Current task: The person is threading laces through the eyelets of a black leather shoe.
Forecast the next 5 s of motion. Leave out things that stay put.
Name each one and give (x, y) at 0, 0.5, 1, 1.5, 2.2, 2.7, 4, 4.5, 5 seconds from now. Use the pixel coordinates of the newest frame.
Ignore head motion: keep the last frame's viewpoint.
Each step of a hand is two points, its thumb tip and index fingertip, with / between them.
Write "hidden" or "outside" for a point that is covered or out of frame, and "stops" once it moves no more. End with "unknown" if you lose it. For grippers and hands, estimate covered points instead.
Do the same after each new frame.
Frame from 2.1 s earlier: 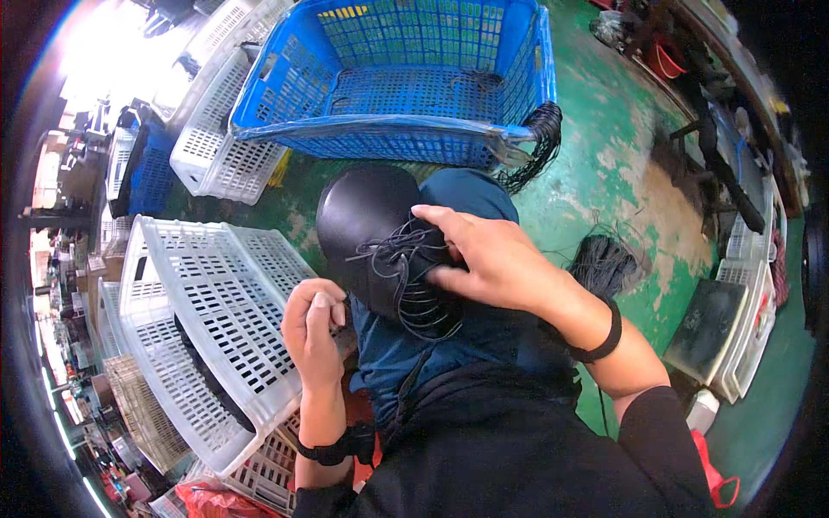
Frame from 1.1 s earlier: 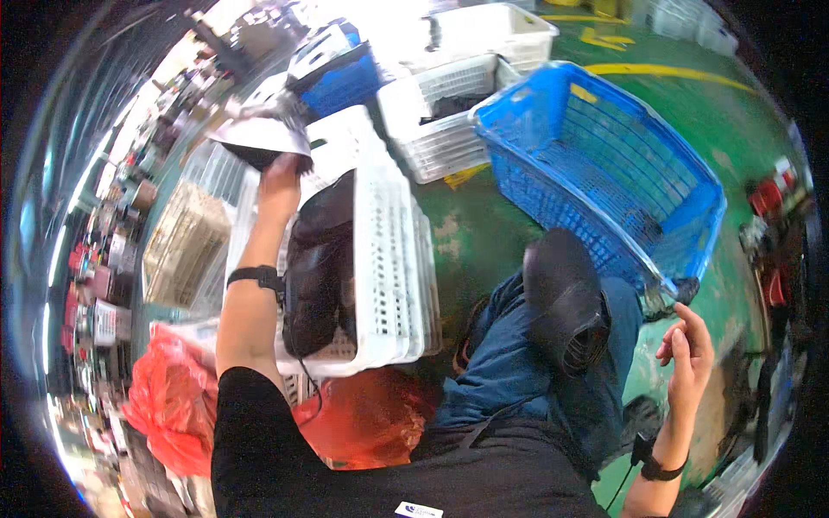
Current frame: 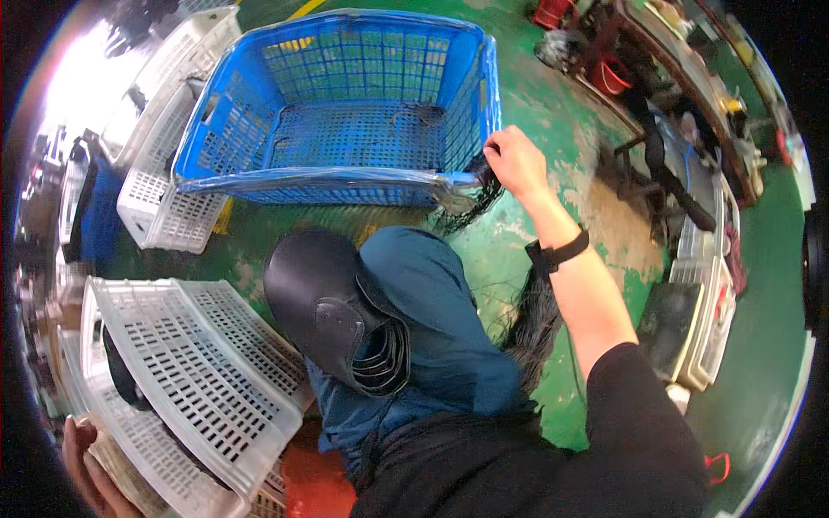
black leather shoe upper: (330, 308) (330, 308) (330, 308) (333, 285) (338, 307) (321, 284) (320, 317) (323, 333) (335, 346)
black shoelace: (490, 158) (551, 303) (433, 380) (401, 287) (371, 320) (375, 316) (319, 341) (310, 349) outside
left hand: (89, 445)/(75, 413) (456, 361)/(455, 340) (414, 406)/(396, 410) (354, 342)/(351, 292) (346, 357)/(344, 336) (368, 339)/(364, 322) (297, 350)/(311, 342) (112, 422)/(116, 420) unknown
right hand: (488, 150)/(492, 147) (635, 250)/(628, 249) (471, 337)/(467, 303) (410, 279)/(412, 294) (376, 322)/(386, 317) (379, 320)/(392, 315) (334, 346)/(339, 337) (423, 327)/(416, 295) (678, 151)/(663, 148)

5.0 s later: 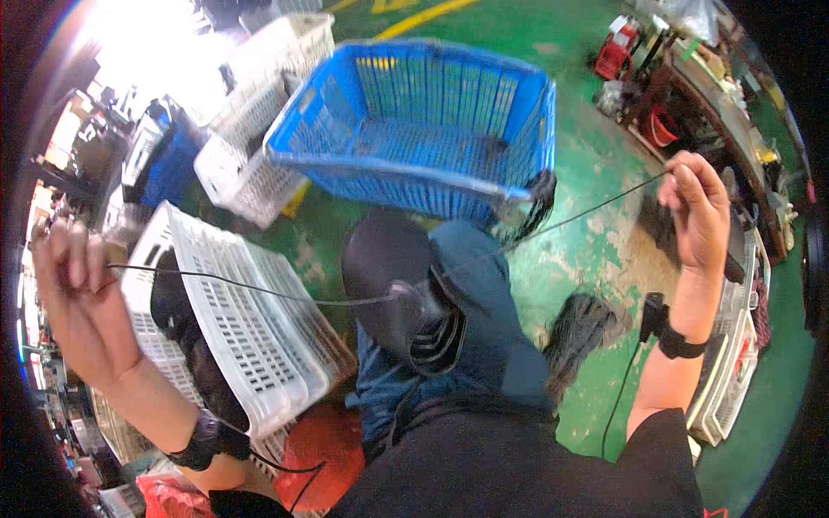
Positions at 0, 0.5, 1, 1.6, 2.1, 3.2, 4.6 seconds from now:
black shoelace: (408, 291) (507, 230) (500, 246) (429, 291) (395, 308) (400, 292) (445, 295)
left hand: (44, 253)/(51, 241) (376, 7)/outside (429, 316)/(428, 290) (429, 334)/(397, 313) (378, 328)/(377, 308) (295, 310)/(297, 312) (337, 276)/(347, 245)
right hand: (674, 165)/(664, 164) (524, 29)/(514, 75) (698, 95)/(687, 110) (443, 296)/(447, 284) (405, 313)/(410, 307) (441, 307)/(451, 291) (596, 221)/(582, 231)

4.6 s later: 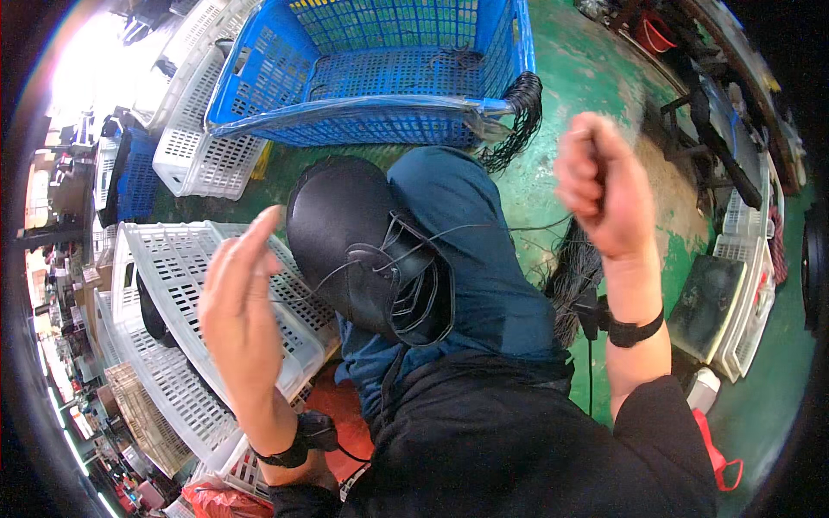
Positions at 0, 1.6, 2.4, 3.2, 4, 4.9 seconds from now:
black shoelace: (408, 249) (433, 241) (362, 265) (365, 271) (373, 262) (354, 235)
left hand: (264, 257)/(267, 216) (390, 286)/(355, 283) (350, 287)/(348, 275) (210, 314)/(218, 305) (328, 312)/(310, 313) (332, 175)/(364, 197)
right hand: (605, 130)/(587, 143) (597, 123)/(583, 127) (380, 282)/(355, 246) (416, 276)/(388, 193) (449, 259)/(424, 213) (380, 187)/(364, 151)

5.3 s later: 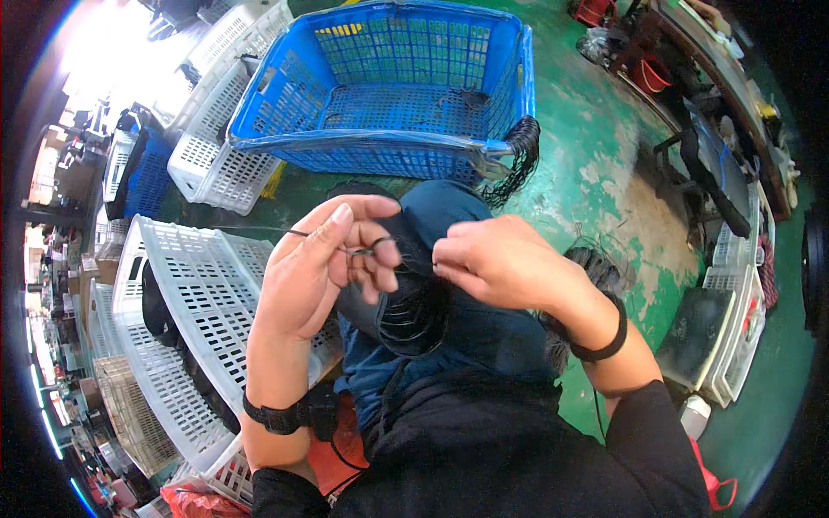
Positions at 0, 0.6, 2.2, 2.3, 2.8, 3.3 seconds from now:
black shoelace: (378, 249) (399, 256) (382, 254) (389, 253) (392, 273) (393, 241)
left hand: (340, 201)/(389, 205) (333, 279)/(347, 246) (369, 252)/(369, 256) (354, 269)/(365, 277) (357, 288)/(361, 298) (308, 326)/(315, 310)
right hand: (445, 273)/(447, 260) (450, 231)/(448, 226) (397, 248)/(400, 236) (415, 237)/(418, 236) (424, 253)/(429, 253) (446, 268)/(423, 228)

